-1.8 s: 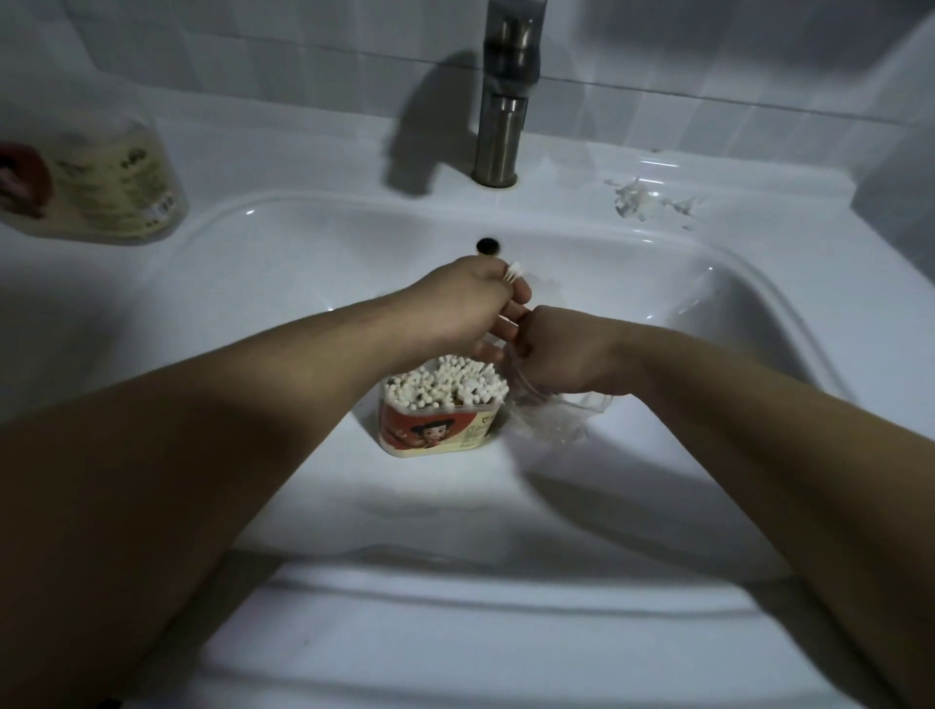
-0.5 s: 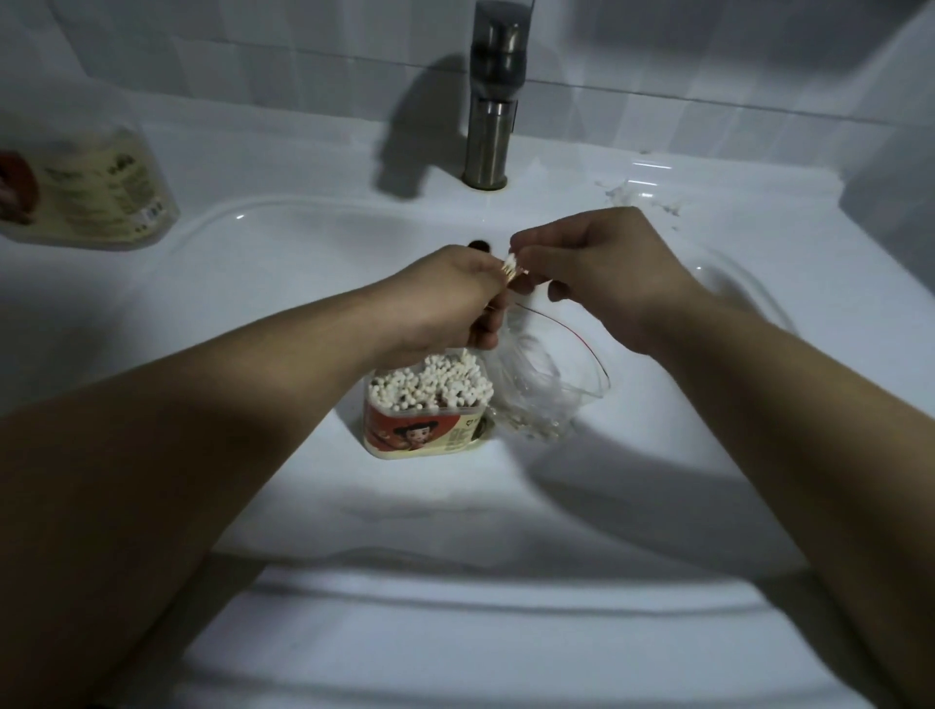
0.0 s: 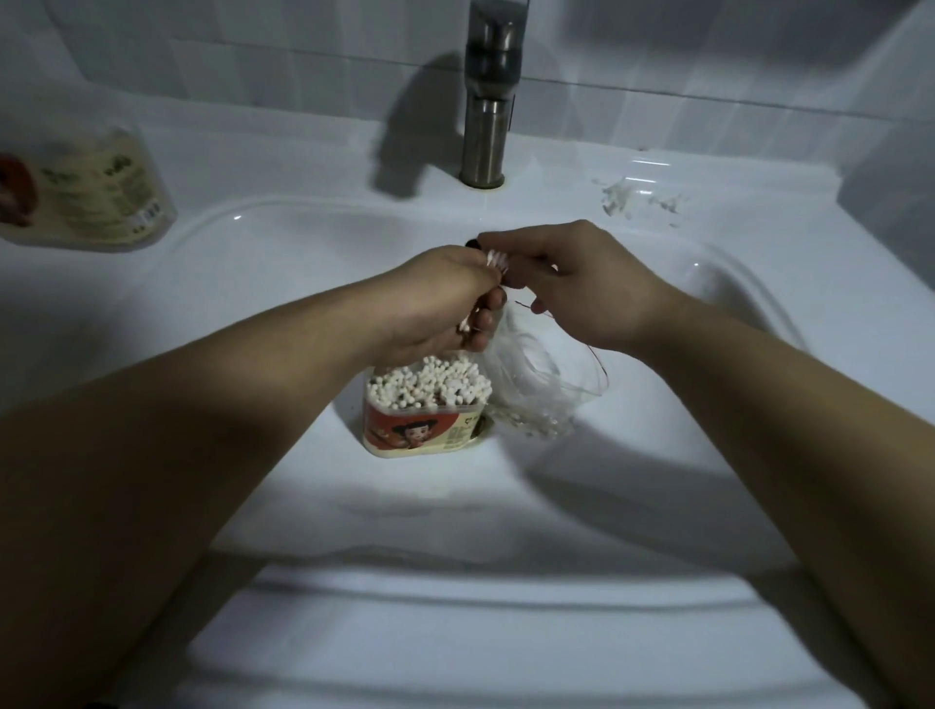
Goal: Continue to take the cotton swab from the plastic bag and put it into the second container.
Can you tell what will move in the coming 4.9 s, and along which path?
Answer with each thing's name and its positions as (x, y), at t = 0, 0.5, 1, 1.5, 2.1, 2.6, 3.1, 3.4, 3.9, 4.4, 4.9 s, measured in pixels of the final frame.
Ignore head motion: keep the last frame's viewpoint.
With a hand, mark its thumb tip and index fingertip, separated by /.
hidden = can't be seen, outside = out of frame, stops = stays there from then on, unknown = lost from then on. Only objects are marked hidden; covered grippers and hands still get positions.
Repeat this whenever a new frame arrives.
clear plastic zip bag: (541, 373) (541, 373) (527, 409) (531, 403) (528, 401) (531, 409) (529, 390) (533, 377) (540, 393) stops
bunch of cotton swabs: (489, 275) (487, 276) (494, 285) (501, 275) (497, 280) (500, 283) (497, 286) (493, 283) (491, 303) (474, 275) (475, 272)
left hand: (489, 281)/(511, 287) (483, 283)/(501, 298) (490, 293)/(505, 310) (498, 279)/(514, 298) (491, 287)/(509, 306) (495, 289)/(509, 312) (490, 294)/(510, 316) (487, 287)/(508, 306) (504, 284)/(525, 302) (479, 273)/(501, 282) (480, 272)/(500, 283)
right hand: (514, 264)/(478, 243) (542, 376)/(542, 394) (499, 406)/(526, 408) (508, 383)/(523, 392) (512, 363)/(523, 374) (504, 384)/(527, 392) (511, 363)/(524, 375) (532, 299)/(522, 303) (516, 260)/(499, 267) (538, 304)/(513, 322) (552, 382)/(534, 406)

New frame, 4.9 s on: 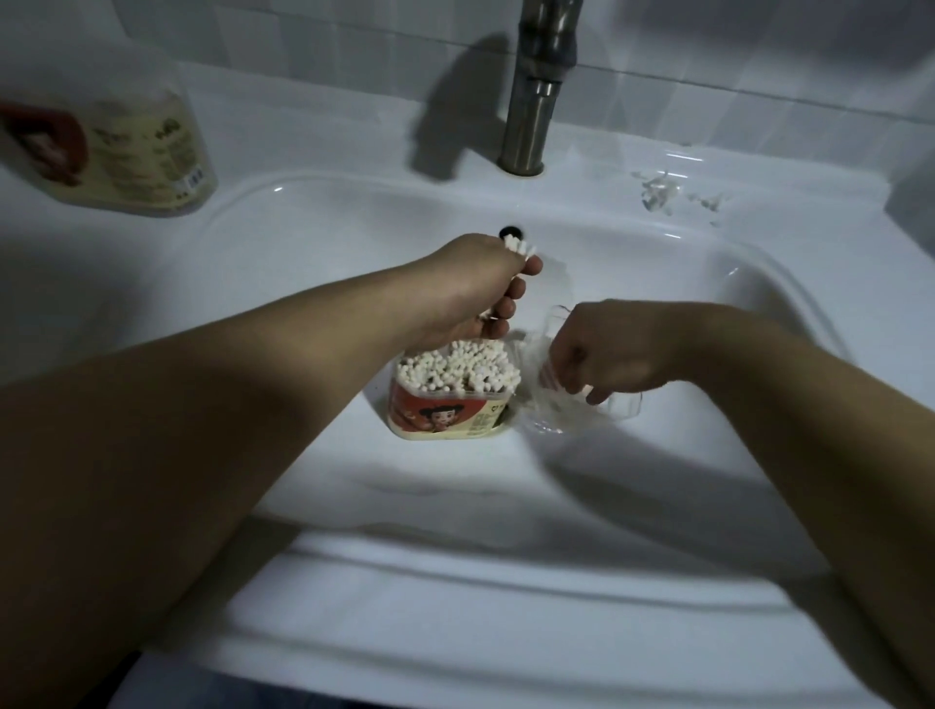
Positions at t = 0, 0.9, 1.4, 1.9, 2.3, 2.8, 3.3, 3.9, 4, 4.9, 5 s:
clear plastic zip bag: (573, 395) (570, 401) (570, 376) (582, 364) (582, 364) (582, 364) (572, 391) (572, 388) (571, 389) (583, 385) (587, 386)
bunch of cotton swabs: (511, 259) (525, 264) (526, 276) (525, 289) (518, 260) (520, 270) (521, 272) (523, 280) (523, 281) (537, 277) (540, 279)
left hand: (516, 259)/(536, 271) (532, 261)/(544, 279) (527, 283)/(543, 302) (535, 269)/(557, 291) (529, 263)/(547, 279) (526, 279)/(537, 295) (529, 281)/(540, 296) (532, 276)/(543, 293) (534, 275)/(544, 291) (538, 275)/(547, 297) (542, 278)/(548, 301)
right hand: (580, 375)/(563, 398) (540, 371)/(565, 382) (563, 318)/(558, 334) (556, 245)/(550, 239) (558, 247)/(539, 263) (562, 384)/(561, 393) (548, 357)/(557, 369) (543, 353)/(567, 370) (538, 344)/(558, 362) (572, 345)/(551, 354) (574, 353)/(547, 350)

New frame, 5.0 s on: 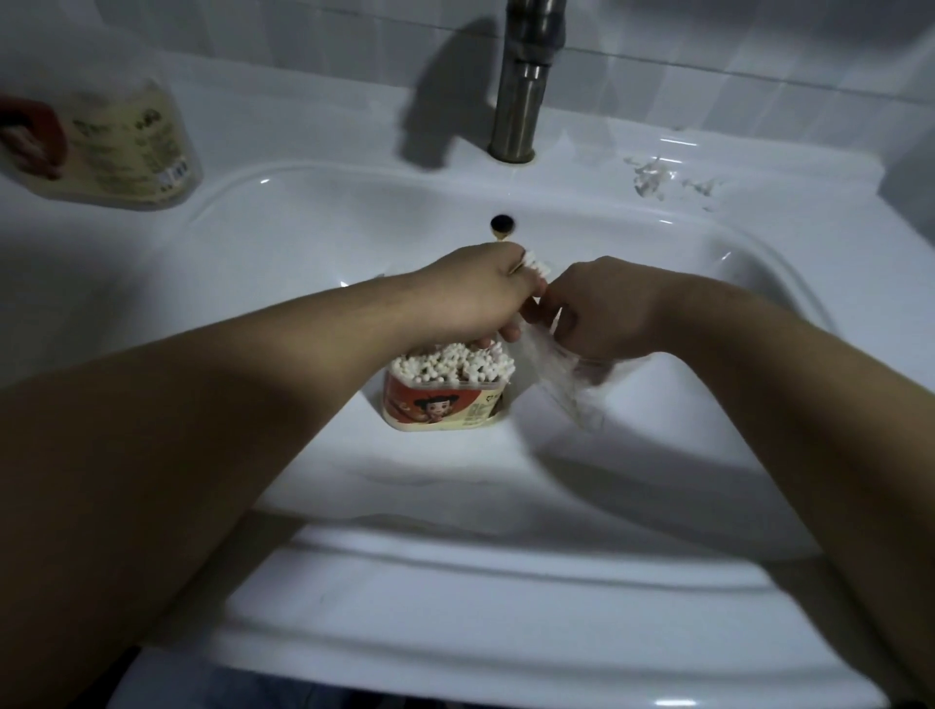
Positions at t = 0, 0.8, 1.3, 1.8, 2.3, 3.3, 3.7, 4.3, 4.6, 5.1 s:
clear plastic zip bag: (579, 373) (566, 380) (570, 387) (570, 387) (570, 387) (546, 401) (545, 407) (540, 403) (555, 390) (562, 377)
bunch of cotton swabs: (532, 268) (522, 265) (512, 275) (500, 250) (504, 253) (512, 262) (512, 262) (515, 267) stops
left hand: (534, 266)/(540, 290) (529, 260)/(534, 283) (526, 259)/(545, 266) (516, 250)/(533, 256) (511, 262)/(529, 272) (517, 271)/(532, 285) (519, 270)/(533, 284) (522, 275)/(535, 289) (529, 267)/(542, 280) (531, 273)/(538, 289)
right hand: (568, 341)/(541, 339) (566, 251)/(543, 248) (558, 229)/(544, 202) (580, 232)/(543, 218) (570, 375)/(570, 383) (542, 383)/(554, 393) (524, 423)/(550, 414) (551, 402)/(557, 412) (573, 363)/(583, 381) (557, 330)/(558, 342)

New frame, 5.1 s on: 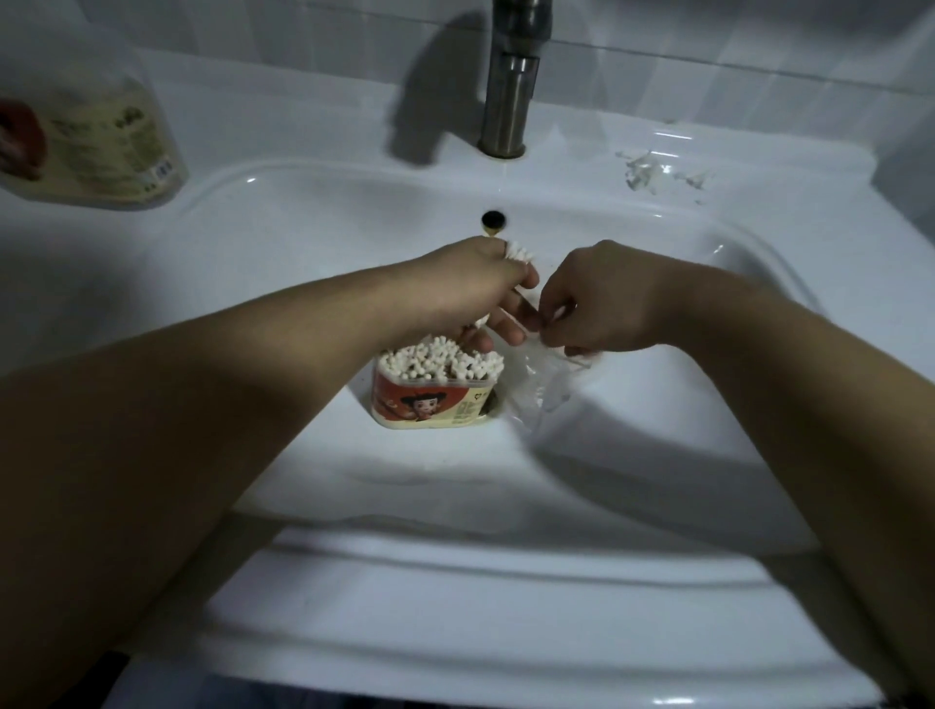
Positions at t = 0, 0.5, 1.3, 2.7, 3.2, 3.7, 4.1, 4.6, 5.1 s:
clear plastic zip bag: (548, 374) (553, 351) (555, 375) (555, 375) (532, 403) (554, 376) (559, 319) (552, 309) (571, 269)
bunch of cotton swabs: (513, 260) (502, 258) (488, 235) (502, 244) (506, 252) (507, 253) (500, 249) (487, 239) (474, 235)
left hand: (522, 270)/(529, 286) (519, 253)/(526, 269) (491, 233)/(514, 237) (504, 254)/(525, 264) (509, 260)/(527, 273) (509, 259)/(526, 272) (504, 261)/(517, 270) (500, 249)/(509, 254) (483, 253)/(501, 255)
right hand: (549, 326)/(550, 338) (577, 245)/(559, 260) (584, 255)/(535, 261) (553, 379)/(544, 387) (516, 379)/(543, 394) (564, 370)/(552, 401) (556, 321)/(525, 323) (558, 293)/(532, 306) (630, 177)/(582, 193)

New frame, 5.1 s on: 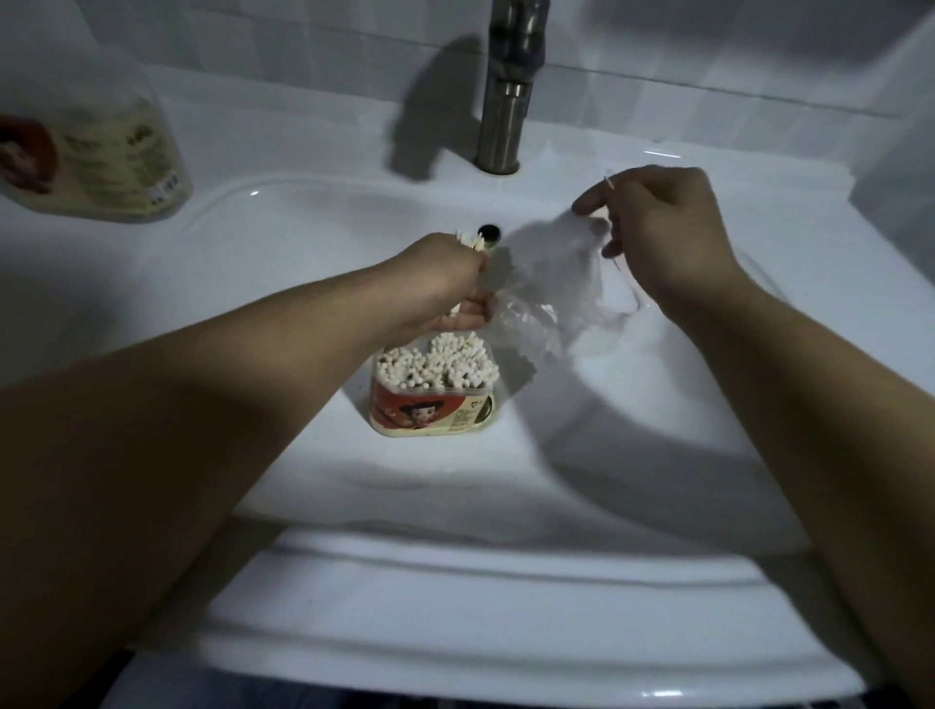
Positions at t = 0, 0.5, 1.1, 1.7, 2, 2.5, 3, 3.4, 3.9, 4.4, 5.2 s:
clear plastic zip bag: (562, 285) (563, 371) stops
bunch of cotton swabs: (470, 249) (504, 251) (492, 270) (466, 253) (456, 262) (426, 330) hidden hidden hidden hidden hidden
left hand: (479, 265)/(496, 268) (515, 242)/(542, 254) (517, 285)/(525, 291) (481, 305)/(466, 305) (441, 316)/(447, 300) (372, 291)/(406, 257) (389, 297)/(408, 243) (374, 295)/(405, 250) (377, 301)/(404, 244) (382, 313)/(404, 251) (414, 275)/(425, 243)
right hand: (619, 195)/(574, 209) (549, 218)/(537, 211) (503, 249)/(491, 249) (470, 258)/(465, 243) (475, 257)/(470, 255) (444, 312)/(435, 311) (398, 401)/(399, 302) (434, 344)/(446, 336) (415, 395)/(403, 315) (419, 439)/(392, 326) (515, 252)/(513, 254)

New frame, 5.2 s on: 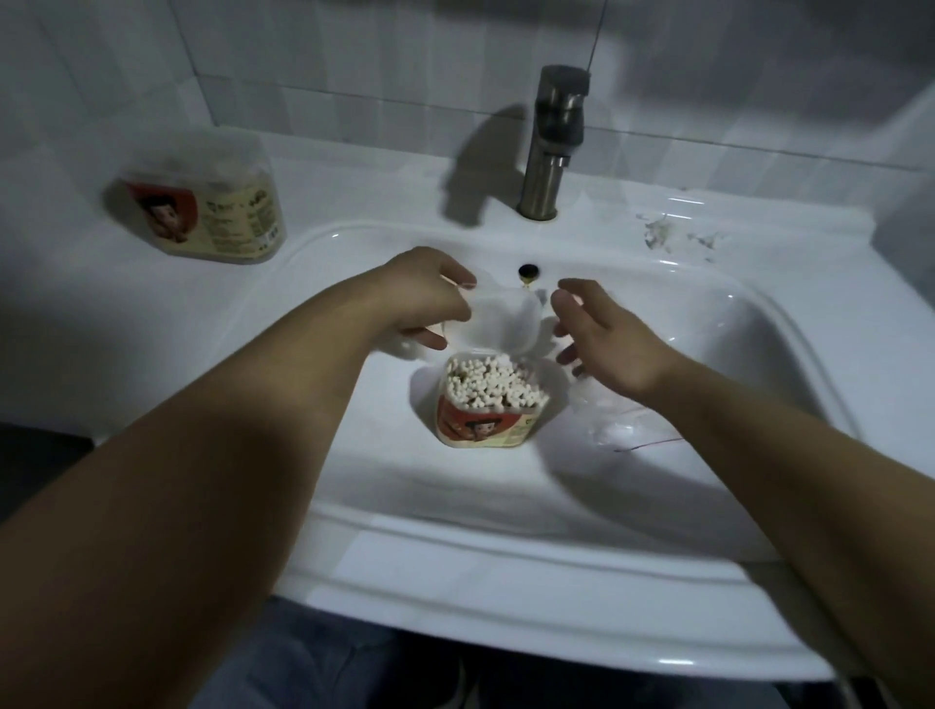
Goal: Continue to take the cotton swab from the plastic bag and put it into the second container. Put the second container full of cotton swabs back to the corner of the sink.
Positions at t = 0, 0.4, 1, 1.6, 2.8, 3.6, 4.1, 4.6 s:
clear cotton swab box with red and yellow label: (491, 401) (497, 405) (499, 399) (519, 355) (416, 168) (366, 135) stops
left hand: (465, 309)/(474, 281) (480, 343)/(493, 322) (460, 382)/(469, 364) (484, 313)/(494, 309) (393, 190)/(376, 157) (368, 188)/(324, 123) (445, 291)/(444, 257) (510, 407)/(507, 377)
right hand: (555, 291)/(551, 291) (544, 333)/(550, 371) (546, 382)/(545, 383) (543, 375)/(540, 315) (439, 204)/(443, 161) (400, 175)/(421, 132) (519, 299)/(521, 279) (596, 409)/(591, 356)

